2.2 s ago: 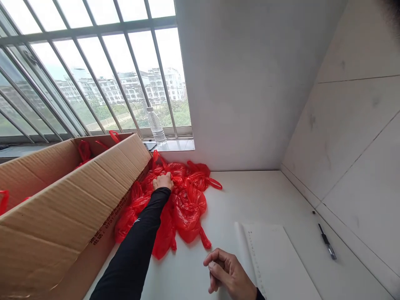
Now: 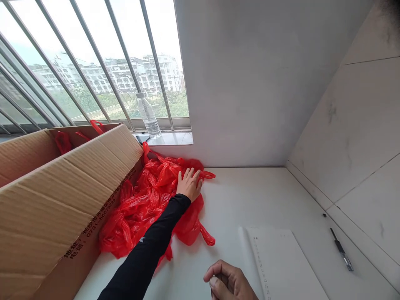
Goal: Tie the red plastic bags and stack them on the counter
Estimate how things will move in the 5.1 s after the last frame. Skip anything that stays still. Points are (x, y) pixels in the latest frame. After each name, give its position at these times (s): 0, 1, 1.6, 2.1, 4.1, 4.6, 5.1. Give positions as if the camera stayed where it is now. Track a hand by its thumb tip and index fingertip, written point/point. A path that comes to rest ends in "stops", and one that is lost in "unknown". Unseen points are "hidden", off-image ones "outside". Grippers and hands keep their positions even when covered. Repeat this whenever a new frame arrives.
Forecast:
left hand: (201, 180)/(199, 171) (174, 175)/(174, 171) (153, 181)/(153, 173) (163, 239)/(166, 221) (223, 290)/(234, 278) (229, 273)/(229, 260) (228, 278)/(230, 272)

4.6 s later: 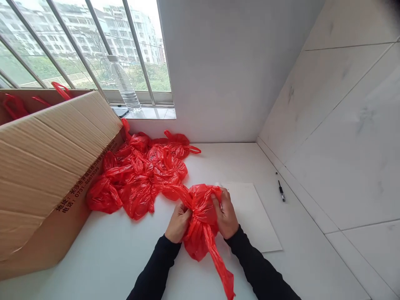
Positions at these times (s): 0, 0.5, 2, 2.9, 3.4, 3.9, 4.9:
knotted red plastic bag with long handles: (201, 221) (201, 222) (203, 219) (200, 212) (203, 211) (197, 208) (190, 211)
left hand: (201, 207)/(202, 202) (201, 212)/(202, 209) (201, 208)/(202, 198) (186, 203)/(190, 202) (197, 209)/(195, 195) (190, 212)/(186, 189) (172, 194)/(179, 185)
right hand: (214, 195)/(207, 192) (210, 197)/(208, 200) (207, 200)/(208, 204) (210, 199)/(209, 187) (218, 192)/(215, 195) (212, 198)/(210, 186) (214, 195)/(203, 189)

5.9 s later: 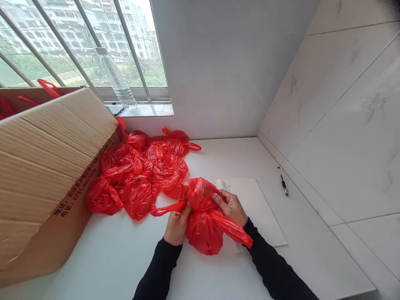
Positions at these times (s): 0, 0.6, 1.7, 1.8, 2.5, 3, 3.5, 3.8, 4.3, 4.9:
knotted red plastic bag with long handles: (203, 217) (203, 220) (205, 201) (206, 202) (171, 179) (149, 146) (148, 154) stops
left hand: (193, 200)/(194, 192) (199, 208)/(199, 198) (200, 205)/(197, 189) (199, 204)/(196, 189) (154, 160)/(162, 160) (149, 141)/(146, 135) (159, 148)/(156, 141) (183, 154)/(183, 146) (183, 167)/(184, 157) (130, 189)/(132, 178)
right hand: (213, 194)/(212, 202) (211, 198)/(208, 194) (221, 189)/(213, 186) (222, 189)/(213, 187) (221, 189)/(210, 189) (211, 192)/(202, 196) (208, 193)/(200, 198) (207, 195)/(199, 201) (205, 198)/(198, 203) (203, 204)/(197, 205)

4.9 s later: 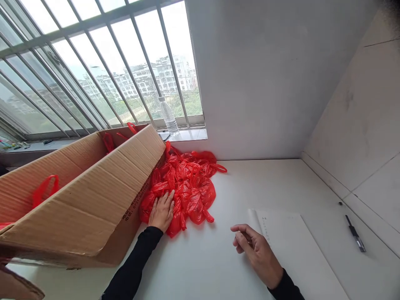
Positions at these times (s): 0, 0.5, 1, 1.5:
left hand: (173, 202)/(175, 192) (162, 199)/(157, 190) (155, 239)/(152, 223) outside/(131, 282)
right hand: (238, 233)/(231, 232) (237, 233)/(231, 231) (237, 236)/(231, 232) (245, 251)/(239, 244)

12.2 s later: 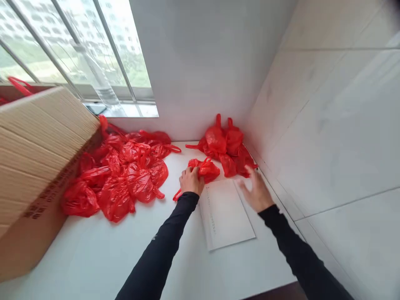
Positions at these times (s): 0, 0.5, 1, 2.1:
small red plastic bag: (204, 171) (170, 224) (165, 231) (155, 239)
white notepad: (226, 212) (228, 215) (236, 225) (226, 215)
left hand: (200, 176)/(200, 168) (162, 209)/(161, 209) (165, 244)/(166, 240) (133, 251)/(123, 230)
right hand: (237, 180)/(244, 166) (230, 214)/(229, 201) (223, 221)/(217, 205) (183, 220)/(185, 211)

